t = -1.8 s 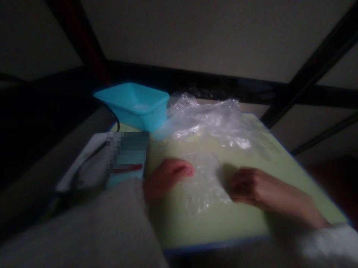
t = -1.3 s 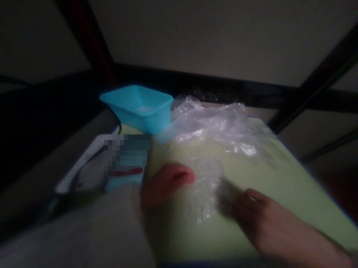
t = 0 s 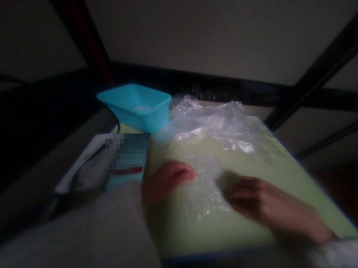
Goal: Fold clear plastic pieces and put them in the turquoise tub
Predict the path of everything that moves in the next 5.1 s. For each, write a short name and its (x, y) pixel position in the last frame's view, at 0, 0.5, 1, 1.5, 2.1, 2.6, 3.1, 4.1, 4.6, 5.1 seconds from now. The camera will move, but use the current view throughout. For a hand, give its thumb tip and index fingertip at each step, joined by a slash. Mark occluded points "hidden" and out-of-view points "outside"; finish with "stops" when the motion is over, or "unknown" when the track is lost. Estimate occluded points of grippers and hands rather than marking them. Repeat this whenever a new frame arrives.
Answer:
small folded clear plastic bag: (206, 187) (203, 187) (202, 186) (201, 182) (202, 177) (206, 167) (203, 167) (204, 167) (204, 167) (201, 167)
left hand: (191, 174)/(194, 180) (191, 174)/(195, 180) (191, 175)/(195, 180) (185, 168)/(187, 176) (184, 169)/(185, 177) (183, 167)/(183, 174) (186, 171)/(181, 168) (177, 160)/(174, 150) (222, 188)/(215, 161) (199, 182)/(195, 158)
right hand: (232, 209)/(244, 217) (237, 208)/(233, 211) (229, 197)/(222, 195) (230, 192)/(221, 190) (232, 192)/(222, 188) (224, 165)/(230, 170) (221, 163)/(225, 155) unknown

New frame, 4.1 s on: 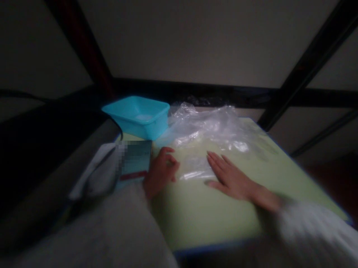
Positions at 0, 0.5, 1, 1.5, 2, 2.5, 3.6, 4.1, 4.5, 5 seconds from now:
small folded clear plastic bag: (204, 168) (204, 168) (201, 169) (206, 168) (203, 168) (204, 169) (205, 174) (204, 169) (202, 178) (206, 177)
left hand: (178, 163)/(175, 154) (222, 187)/(213, 162) (200, 183)/(195, 161) (188, 176)/(192, 156) (205, 207)/(218, 185) (211, 221)/(219, 188) (220, 250)/(232, 205) unknown

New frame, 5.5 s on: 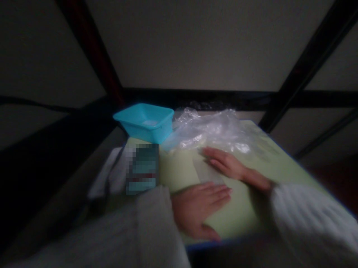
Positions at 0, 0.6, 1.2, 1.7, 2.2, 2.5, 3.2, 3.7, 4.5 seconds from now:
small folded clear plastic bag: (210, 176) (207, 177) (211, 179) (212, 180) (210, 178) (210, 177) (209, 168) (206, 168) (207, 173)
left hand: (224, 246)/(233, 200) (226, 248)/(234, 203) (202, 187)/(205, 183) (204, 189)/(207, 185) (207, 197)/(205, 191) (204, 186)/(204, 188) (197, 177)/(201, 170) (197, 174)/(194, 150) (209, 184)/(209, 164)
right hand: (211, 164)/(201, 154) (210, 183)/(198, 165) (226, 194)/(231, 199) (226, 195)/(234, 200) (226, 194)/(228, 198) (227, 196)/(220, 187) (216, 167)/(221, 171) (216, 167)/(212, 161) (206, 193)/(201, 161)

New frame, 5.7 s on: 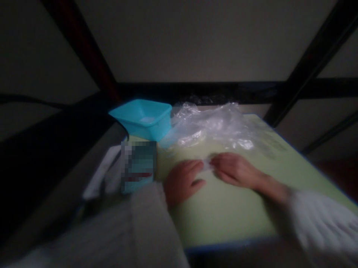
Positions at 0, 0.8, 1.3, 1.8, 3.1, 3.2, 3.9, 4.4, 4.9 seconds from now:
small folded clear plastic bag: (207, 165) (205, 160) (207, 163) (205, 157) (266, 126) (274, 125) (218, 143) (209, 150) (207, 148)
turquoise plastic tub: (143, 119) (143, 119) (143, 119) (143, 119) (188, 120) (200, 130) (212, 147) stops
left hand: (204, 181)/(206, 169) (205, 166)/(205, 165) (206, 169)/(205, 168) (200, 161)/(197, 156) (177, 161)/(183, 162) (184, 169)/(189, 171) (195, 182)/(198, 182) stops
right hand: (218, 173)/(212, 172) (207, 155)/(209, 156) (211, 148)/(214, 151) (213, 153)/(210, 145) (271, 121)/(271, 111) (275, 121)/(276, 110) (227, 147)/(211, 138) (213, 156)/(212, 151) (217, 150)/(205, 146)

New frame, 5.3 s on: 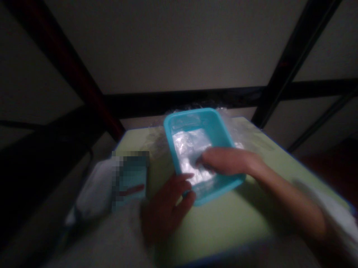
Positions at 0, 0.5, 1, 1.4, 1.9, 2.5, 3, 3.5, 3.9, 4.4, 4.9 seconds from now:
small folded clear plastic bag: (199, 156) (198, 155) (196, 151) (194, 150) (193, 153) (192, 151) (163, 135) (145, 125) (144, 130) stops
turquoise plastic tub: (203, 155) (203, 155) (200, 154) (198, 153) (196, 150) (196, 151) (160, 127) (137, 124) (137, 130) stops
left hand: (189, 193)/(193, 190) (188, 194)/(191, 191) (184, 191)/(188, 189) (185, 189)/(190, 191) (184, 189)/(191, 192) (185, 187)/(192, 191) (163, 162)/(168, 161) (150, 140)/(150, 137) (149, 141)/(148, 137) (155, 142)/(155, 135) (213, 230)/(214, 231)
right hand: (208, 165)/(198, 170) (208, 163)/(197, 161) (209, 160)/(198, 161) (205, 159)/(194, 158) (209, 149)/(200, 150) (206, 143)/(199, 148) (226, 148)/(219, 151) (224, 156)/(219, 157) (223, 157)/(218, 158) (221, 159)/(218, 160) (216, 159)/(213, 160)

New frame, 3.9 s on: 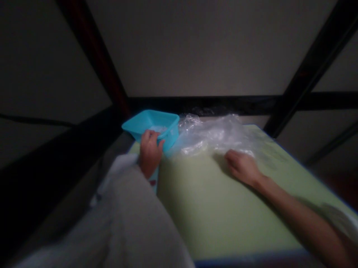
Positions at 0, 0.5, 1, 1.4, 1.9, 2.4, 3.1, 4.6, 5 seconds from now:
large clear plastic bag: (215, 138) (215, 138) (215, 138) (213, 140) (211, 138) (214, 146) (226, 178) (224, 193) (222, 197)
left hand: (163, 140)/(162, 137) (168, 142)/(169, 135) (219, 231)/(219, 233) (217, 225)/(214, 233) (212, 211)/(212, 221) (199, 191)/(196, 166) (199, 176)/(187, 156) (208, 213)/(218, 196) (206, 198)/(211, 179)
right hand: (232, 163)/(227, 163) (230, 165)/(226, 166) (225, 164)/(222, 165) (207, 147)/(200, 144) (206, 134)/(209, 139) (227, 155)/(223, 158) (243, 154)/(240, 155) (229, 164)/(222, 157) (213, 178)/(204, 169)

